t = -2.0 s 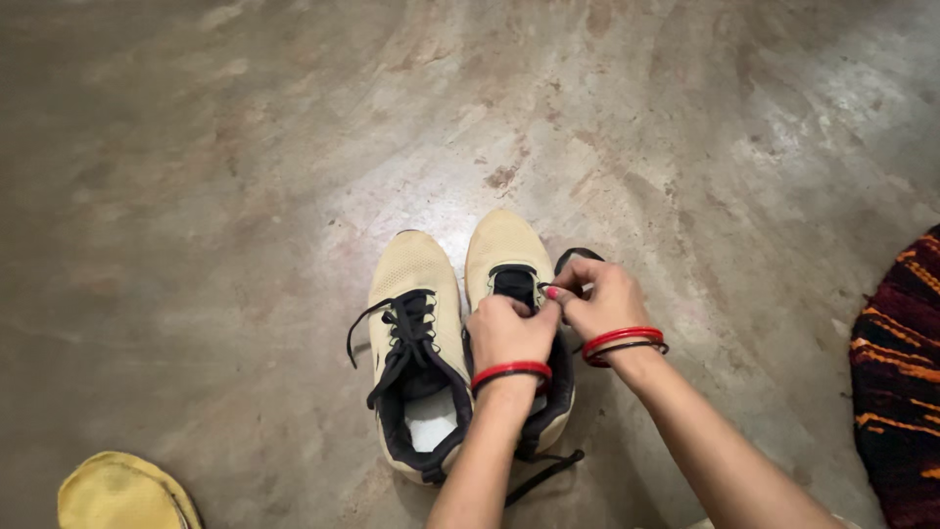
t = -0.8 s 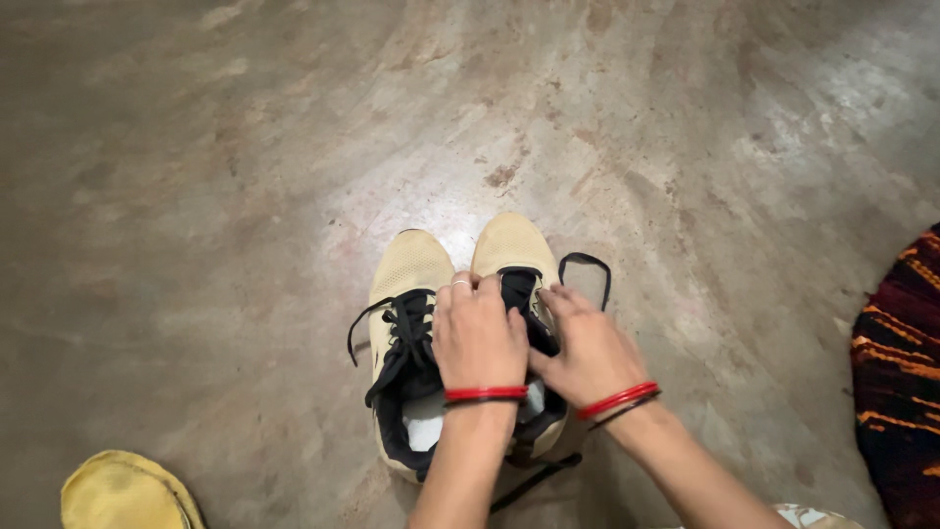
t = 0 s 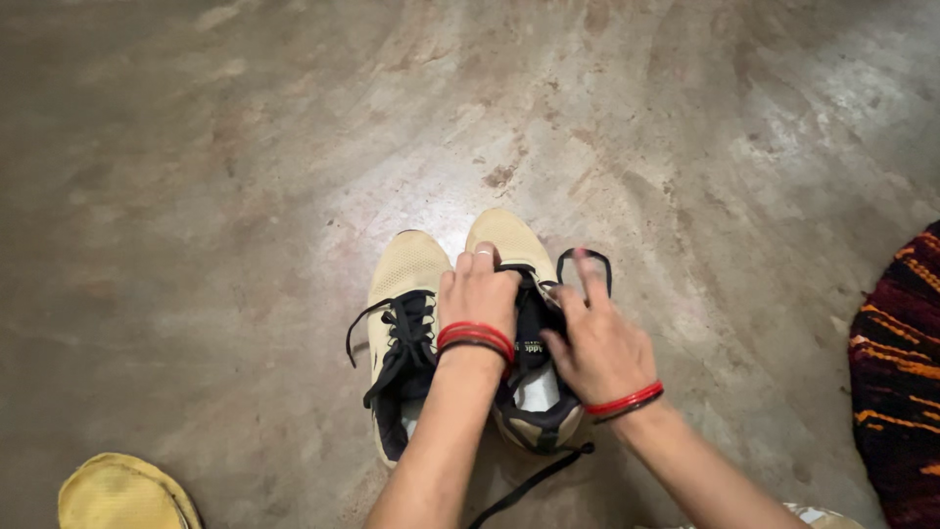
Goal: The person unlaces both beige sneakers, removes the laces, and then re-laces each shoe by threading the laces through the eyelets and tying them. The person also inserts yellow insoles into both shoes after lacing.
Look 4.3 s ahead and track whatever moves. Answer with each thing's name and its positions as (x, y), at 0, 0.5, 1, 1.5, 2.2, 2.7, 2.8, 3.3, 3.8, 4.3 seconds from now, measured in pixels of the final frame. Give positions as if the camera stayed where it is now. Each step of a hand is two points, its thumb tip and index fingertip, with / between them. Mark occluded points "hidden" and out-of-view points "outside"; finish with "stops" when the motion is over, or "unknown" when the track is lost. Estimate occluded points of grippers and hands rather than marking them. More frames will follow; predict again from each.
beige sneaker: (523, 329) (523, 329) (523, 328) (527, 328) (528, 327) (527, 340) (524, 341) (518, 345) (519, 344) (527, 355)
black shoelace: (561, 284) (561, 284) (561, 284) (567, 290) (600, 268) (645, 280) (625, 283) (561, 272) (553, 271) (556, 282)
left hand: (502, 298)/(513, 287) (500, 293)/(499, 278) (493, 309)/(488, 277) (478, 303)/(475, 285) (567, 334)/(562, 324) (568, 365)/(550, 345) (510, 319)/(500, 292) (469, 318)/(474, 302) (474, 318)/(477, 304) (492, 335)/(485, 316)
right hand: (547, 340)/(554, 293) (548, 342)/(556, 338) (562, 356)/(556, 349) (544, 378)/(527, 371) (705, 111)/(688, 95) (891, 34)/(877, 24) (792, 76)/(779, 66) (519, 294)/(508, 287) (501, 303)/(499, 289) (503, 323)/(500, 309)

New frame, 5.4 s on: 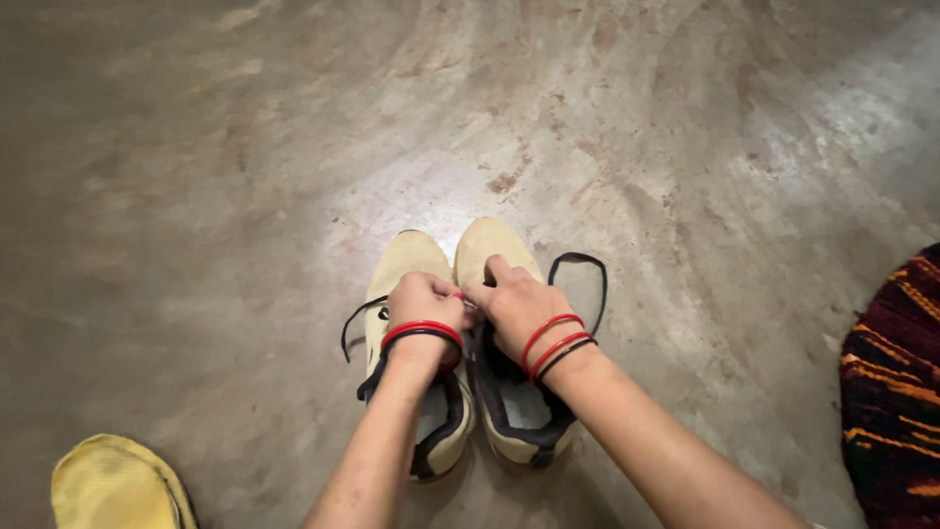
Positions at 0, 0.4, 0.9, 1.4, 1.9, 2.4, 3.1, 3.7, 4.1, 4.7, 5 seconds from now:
beige sneaker: (513, 341) (514, 341) (512, 341) (538, 326) (518, 335) (519, 335) (517, 331) stops
black shoelace: (554, 279) (558, 276) (506, 286) (473, 268) (488, 293) (484, 289) (468, 283) (486, 280) stops
left hand: (453, 296)/(461, 298) (445, 287)/(454, 290) (478, 294)/(468, 298) (289, 237)/(281, 230) (482, 300)/(485, 283) (456, 280)/(452, 278) (386, 279)/(398, 243) (445, 296)/(455, 285) (481, 295)/(473, 290) (469, 294)/(474, 291) (487, 296)/(483, 288)
right hand: (495, 309)/(472, 293) (491, 306)/(473, 292) (484, 324)/(502, 313) (529, 295)/(539, 301) (523, 300)/(530, 303) (498, 311)/(512, 323) (541, 286)/(553, 277) (546, 300)/(554, 295) (520, 311)/(533, 300) (510, 367)/(523, 305) (524, 341)/(523, 332)

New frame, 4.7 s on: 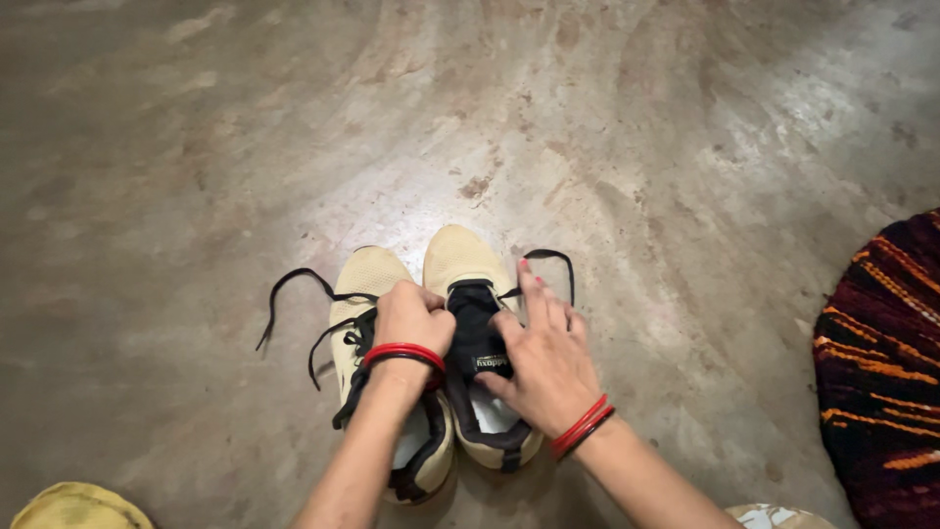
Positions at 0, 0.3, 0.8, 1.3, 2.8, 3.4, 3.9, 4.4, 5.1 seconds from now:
beige sneaker: (480, 347) (484, 346) (484, 348) (488, 349) (495, 359) (489, 356) (492, 352) (488, 356) (500, 354)
black shoelace: (455, 294) (455, 294) (455, 294) (457, 313) (530, 286) (474, 295) (491, 297) (505, 301) (538, 292)
left hand: (439, 311)/(445, 307) (457, 312)/(453, 304) (469, 333)/(457, 327) (492, 367)/(482, 361) (513, 279)/(524, 240) (480, 319)/(478, 318) (507, 326)/(502, 316) (507, 320)/(503, 312) (534, 319)/(504, 301)
right hand: (484, 383)/(494, 320) (497, 356)/(494, 347) (518, 326)/(526, 317) (519, 353)/(506, 312) (579, 232)/(573, 214) (502, 349)/(508, 310) (532, 330)/(523, 311) (529, 314)/(516, 307) (548, 311)/(544, 309)

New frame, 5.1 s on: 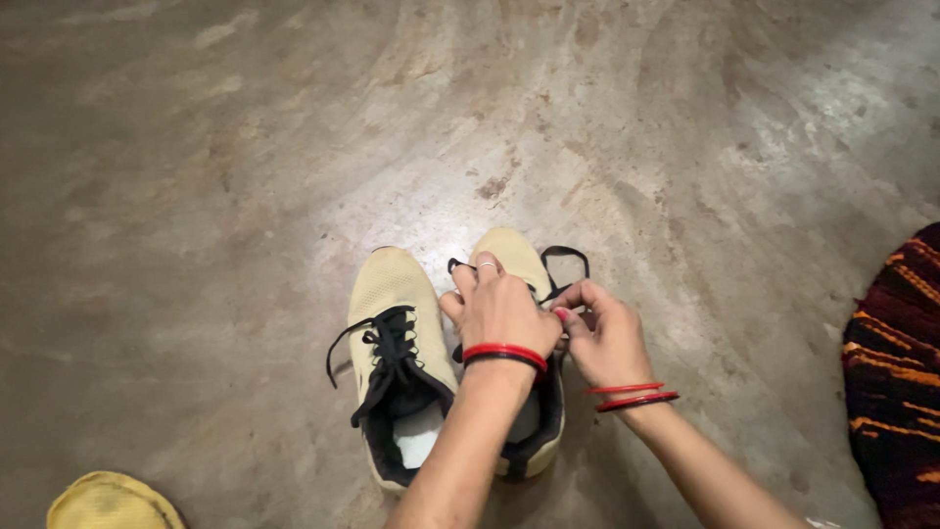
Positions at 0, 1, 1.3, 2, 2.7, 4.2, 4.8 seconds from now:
beige sneaker: (514, 353) (473, 334) (483, 334) (483, 337) (495, 338) stops
black shoelace: (552, 291) (540, 294) (539, 280) (547, 301) (547, 301) (544, 301) (590, 264)
left hand: (549, 318)/(519, 300) (471, 297)/(455, 305) (504, 308)/(479, 314) (511, 356)/(483, 329) (469, 318)/(491, 318) (526, 324)/(507, 314) (511, 328)/(494, 317)
right hand: (562, 310)/(559, 309) (570, 300)/(566, 282) (516, 307)/(507, 293) (572, 319)/(573, 297) (534, 343)/(530, 316) (554, 278)/(548, 289) (852, 92)/(849, 92)

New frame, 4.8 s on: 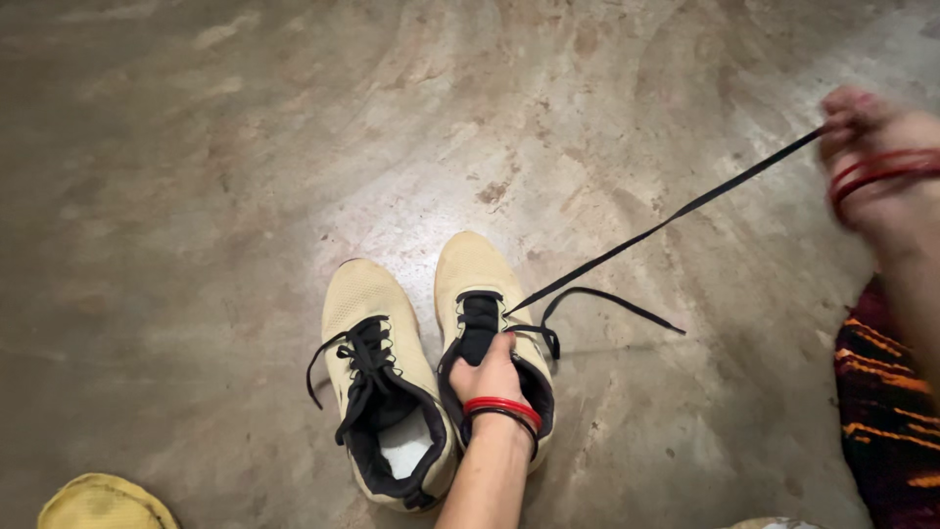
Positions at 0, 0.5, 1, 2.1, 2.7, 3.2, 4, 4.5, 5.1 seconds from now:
black shoelace: (587, 269) (564, 289) (516, 285) (524, 293) (522, 287) (520, 292) (510, 301) (511, 300) (475, 325)
left hand: (508, 334)/(491, 322) (564, 379)/(529, 369) (453, 348)/(447, 329) (457, 340)/(451, 327) (447, 340)/(454, 326) (439, 346)/(440, 343) (443, 343)/(447, 341) (435, 338)/(438, 332) (263, 426)/(256, 410)
right hand: (850, 101)/(847, 101) (672, 161)/(649, 140) (491, 320)/(475, 295) (470, 332)/(468, 319) (488, 330)/(477, 307) (477, 344)/(460, 335) (448, 368)/(470, 339) (463, 343)/(472, 342) (473, 330)/(486, 330)

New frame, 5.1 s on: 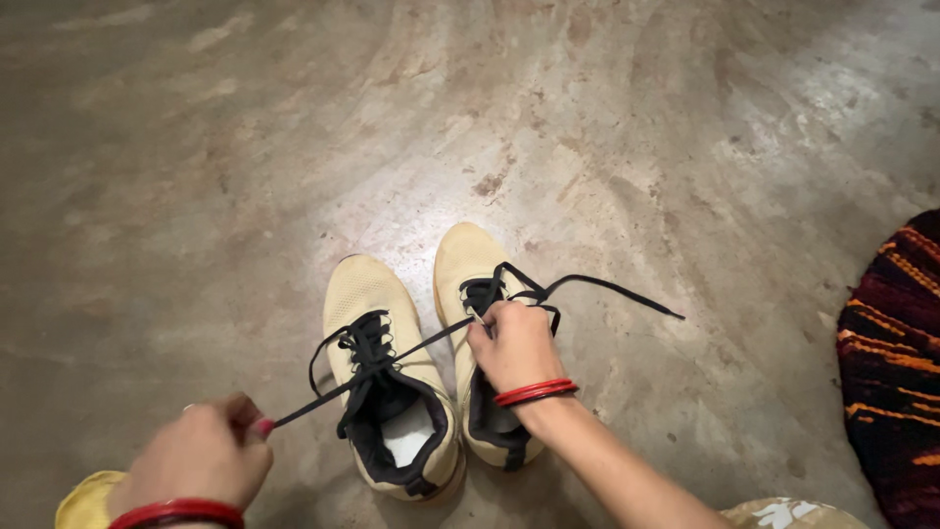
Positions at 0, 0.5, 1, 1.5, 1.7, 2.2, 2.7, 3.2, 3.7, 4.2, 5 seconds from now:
black shoelace: (473, 317) (499, 298) (467, 334) (463, 334) (470, 321) stops
left hand: (267, 423)/(259, 407) (454, 320)/(453, 316) (378, 373)/(381, 364) (404, 336)/(409, 315) (455, 321)/(452, 314) (420, 358)/(419, 356) (422, 347)/(411, 339) (439, 334)/(437, 338) (463, 345)/(434, 332) (466, 365)/(451, 324) (453, 350)/(453, 313)
right hand: (471, 323)/(484, 322) (472, 324)/(479, 331) (472, 320)/(484, 326) (452, 343)/(483, 345) (466, 333)/(484, 334) (468, 329)/(485, 334) (504, 305)/(511, 303) (516, 324)/(524, 313) (491, 389)/(491, 309) (482, 363)/(475, 340) (519, 386)/(506, 361)

